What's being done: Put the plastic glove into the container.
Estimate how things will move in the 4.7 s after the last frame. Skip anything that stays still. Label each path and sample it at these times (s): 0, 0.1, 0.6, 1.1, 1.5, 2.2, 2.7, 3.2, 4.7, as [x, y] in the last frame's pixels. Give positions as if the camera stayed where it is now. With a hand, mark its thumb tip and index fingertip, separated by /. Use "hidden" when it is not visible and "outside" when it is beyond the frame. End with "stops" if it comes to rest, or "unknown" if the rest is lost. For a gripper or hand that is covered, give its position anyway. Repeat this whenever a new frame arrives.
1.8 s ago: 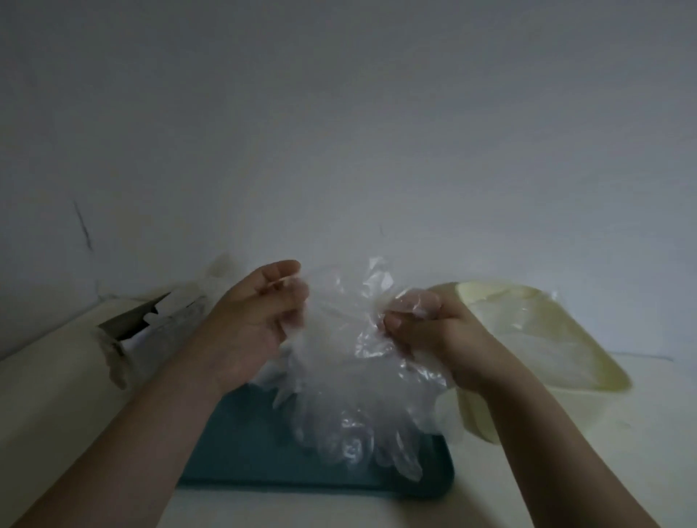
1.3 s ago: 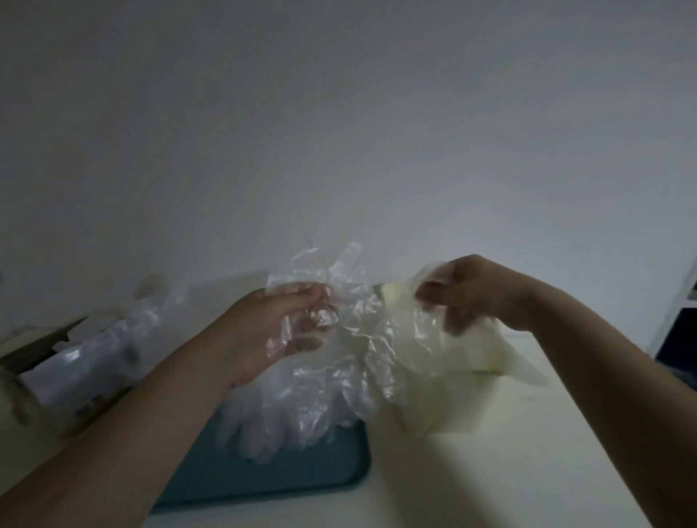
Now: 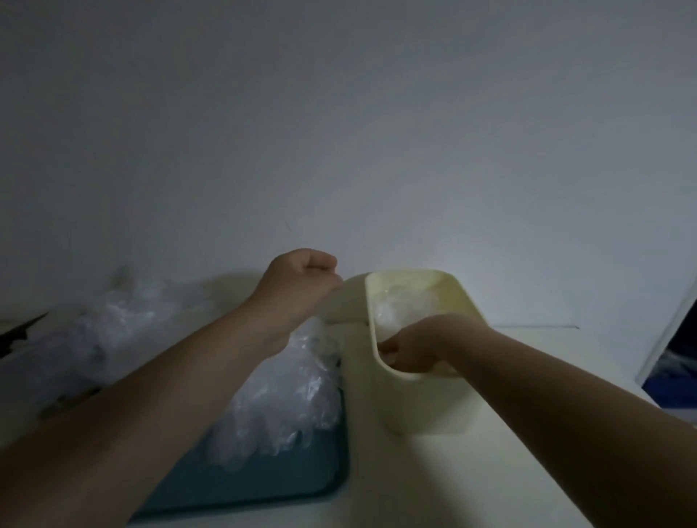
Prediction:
clear plastic glove: [408, 310] [407, 310] [432, 326] [432, 326] hidden hidden hidden hidden hidden
clear plastic glove: hidden hidden [271, 394] [238, 372] [223, 345] [257, 315] [243, 393] [268, 440] [280, 369]
clear plastic glove: hidden hidden hidden hidden hidden hidden hidden [207, 406] [180, 373]
left hand: [339, 277]/[339, 260] [314, 303]/[317, 292] [244, 375]/[243, 349] [185, 318]/[190, 314] [154, 322]/[161, 313] [166, 315]/[189, 301] [195, 327]/[210, 343] [212, 374]/[217, 360] [150, 313]/[151, 314]
right hand: [373, 363]/[377, 345] [375, 363]/[376, 345] [262, 337]/[257, 329] [264, 292]/[273, 326] [263, 277]/[243, 314] [251, 304]/[234, 270] [225, 333]/[213, 341] [231, 379]/[229, 393] [257, 289]/[253, 293]

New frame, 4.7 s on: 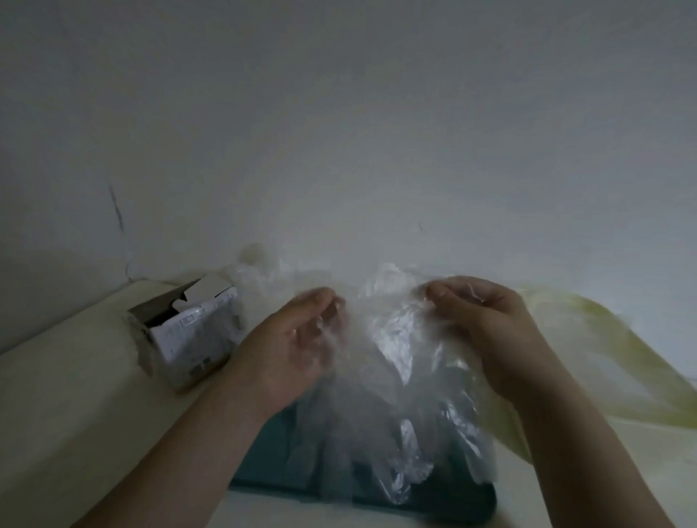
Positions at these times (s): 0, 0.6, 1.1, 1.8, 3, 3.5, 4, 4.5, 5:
clear plastic glove: [441, 376] [604, 362] hidden hidden hidden hidden hidden hidden hidden
clear plastic glove: [376, 365] [531, 375] [613, 327] [571, 333] [572, 353] hidden hidden hidden hidden
clear plastic glove: hidden hidden hidden hidden [376, 365] [401, 395] [432, 406] [453, 390] [429, 392]
left hand: [330, 297]/[331, 299] [491, 266]/[487, 271] [597, 279]/[592, 275] [523, 279]/[525, 269] [340, 305]/[346, 307] [369, 355]/[388, 328] [361, 377]/[367, 346] [330, 319]/[336, 322] [348, 320]/[350, 321]
right hand: [433, 290]/[423, 293] [613, 285]/[607, 292] [629, 288]/[632, 260] [528, 389]/[508, 359] [407, 305]/[397, 326] [402, 312]/[377, 310] [416, 323]/[401, 322] [433, 330]/[424, 344] [412, 327]/[393, 327]

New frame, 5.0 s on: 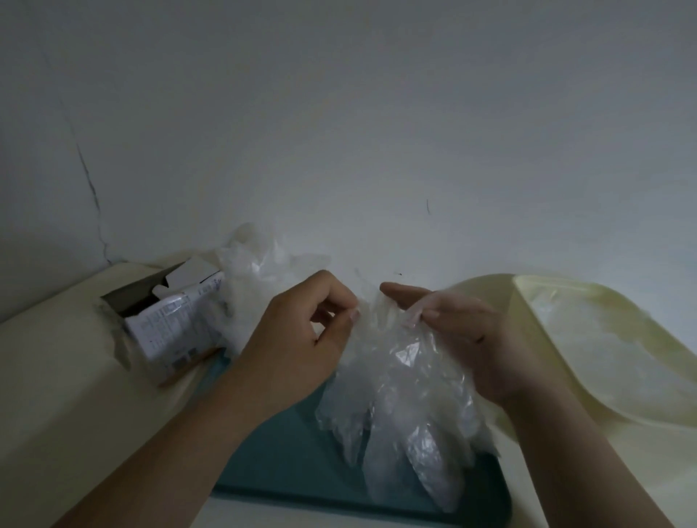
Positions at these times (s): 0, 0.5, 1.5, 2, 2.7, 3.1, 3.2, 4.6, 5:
clear plastic glove: [441, 392] [444, 393] [635, 351] hidden hidden hidden hidden hidden hidden
clear plastic glove: [376, 376] [383, 381] [624, 323] [608, 332] [565, 328] [617, 347] [617, 347] [617, 347] hidden
clear plastic glove: hidden hidden hidden hidden hidden [438, 406] [438, 406] [460, 398] [448, 402]
left hand: [349, 311]/[353, 312] [340, 291]/[337, 278] [597, 249]/[610, 265] [597, 274]/[593, 275] [497, 300]/[498, 292] [388, 389]/[388, 366] [377, 382]/[392, 378] [366, 354]/[374, 355] [366, 369]/[379, 338]
right hand: [422, 320]/[401, 319] [414, 325]/[408, 326] [622, 283]/[617, 294] outside [543, 376]/[526, 354] [508, 308]/[502, 324] [450, 332]/[433, 335] [431, 326]/[418, 334] [420, 342]/[413, 351]

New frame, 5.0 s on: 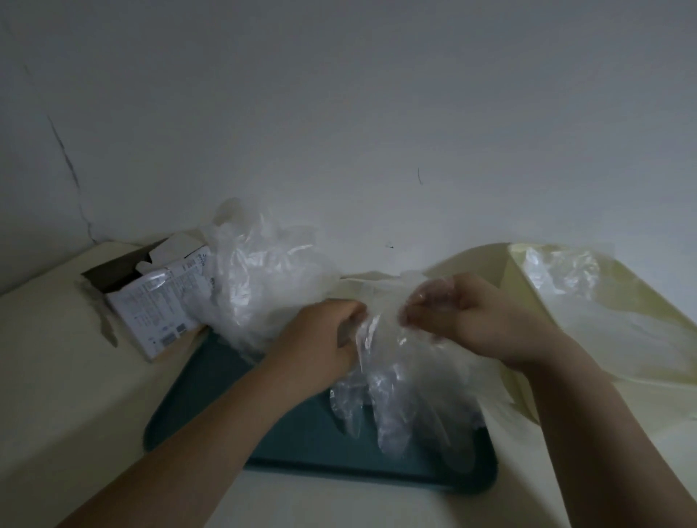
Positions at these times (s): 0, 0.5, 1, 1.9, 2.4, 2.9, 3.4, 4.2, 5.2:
clear plastic glove: [436, 370] [439, 331] [428, 375] [417, 377] [444, 367] [546, 295] [632, 325] hidden hidden
clear plastic glove: [376, 365] [363, 347] [357, 367] [353, 380] [370, 362] [434, 297] outside [571, 297] [601, 311]
left hand: [356, 341]/[369, 310] [339, 264]/[355, 260] [352, 287]/[360, 279] [349, 309]/[351, 265] [345, 297]/[354, 285] [388, 251]/[395, 250] [649, 174]/[639, 178] [560, 237]/[569, 233] [384, 351]/[369, 309]
right hand: [407, 311]/[401, 321] [420, 291]/[411, 291] [400, 333]/[384, 331] [393, 313]/[384, 317] [409, 291]/[398, 286] [550, 221]/[539, 224] [611, 258]/[616, 270] [603, 296]/[587, 254] [417, 323]/[406, 294]

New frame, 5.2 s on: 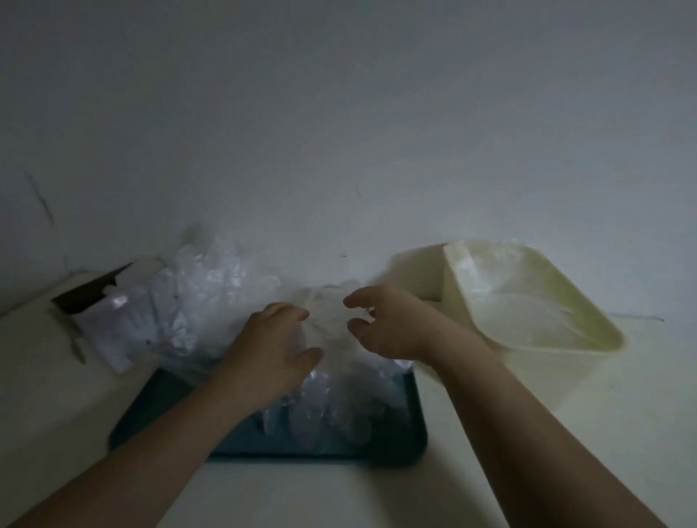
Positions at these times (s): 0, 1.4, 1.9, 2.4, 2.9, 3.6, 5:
clear plastic glove: [338, 359] [328, 319] [320, 299] [352, 345] [343, 339] [346, 352] [529, 290]
clear plastic glove: hidden hidden [286, 389] [289, 363] [276, 349] [265, 337] [497, 324]
left hand: [324, 348]/[313, 312] [287, 302]/[290, 286] [294, 310]/[291, 311] [275, 319]/[280, 322] [265, 292]/[257, 294] [255, 284]/[241, 242] [465, 282]/[490, 291]
right hand: [347, 319]/[341, 295] [327, 284]/[333, 287] [316, 268]/[307, 277] [322, 294]/[317, 306] [314, 307]/[304, 312] [318, 324]/[308, 324] [517, 252]/[522, 261]

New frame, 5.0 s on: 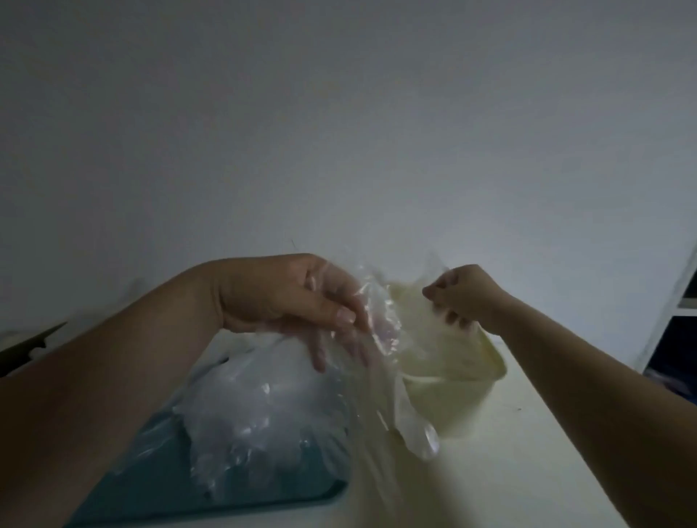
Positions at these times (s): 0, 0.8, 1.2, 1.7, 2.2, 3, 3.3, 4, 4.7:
clear plastic glove: [376, 359] [420, 332] [413, 323] [438, 331] [438, 331] hidden hidden hidden hidden
clear plastic glove: hidden hidden hidden [272, 418] [248, 395] [224, 392] [244, 384] [248, 387] [256, 412]
clear plastic glove: hidden hidden hidden hidden hidden hidden hidden [216, 437] [201, 394]
left hand: [351, 326]/[367, 332] [426, 291]/[425, 271] [371, 304]/[373, 293] [262, 416]/[254, 374] [222, 345]/[229, 348] [212, 341]/[218, 338] [209, 333]/[207, 328] [213, 365]/[193, 368] [198, 358]/[201, 356]
right hand: [429, 294]/[434, 301] [409, 318]/[403, 298] [387, 366]/[389, 352] [278, 362]/[267, 358] [273, 339]/[289, 367] [248, 330]/[244, 344] [263, 338]/[253, 333] [273, 328]/[275, 334] [229, 359]/[238, 363]

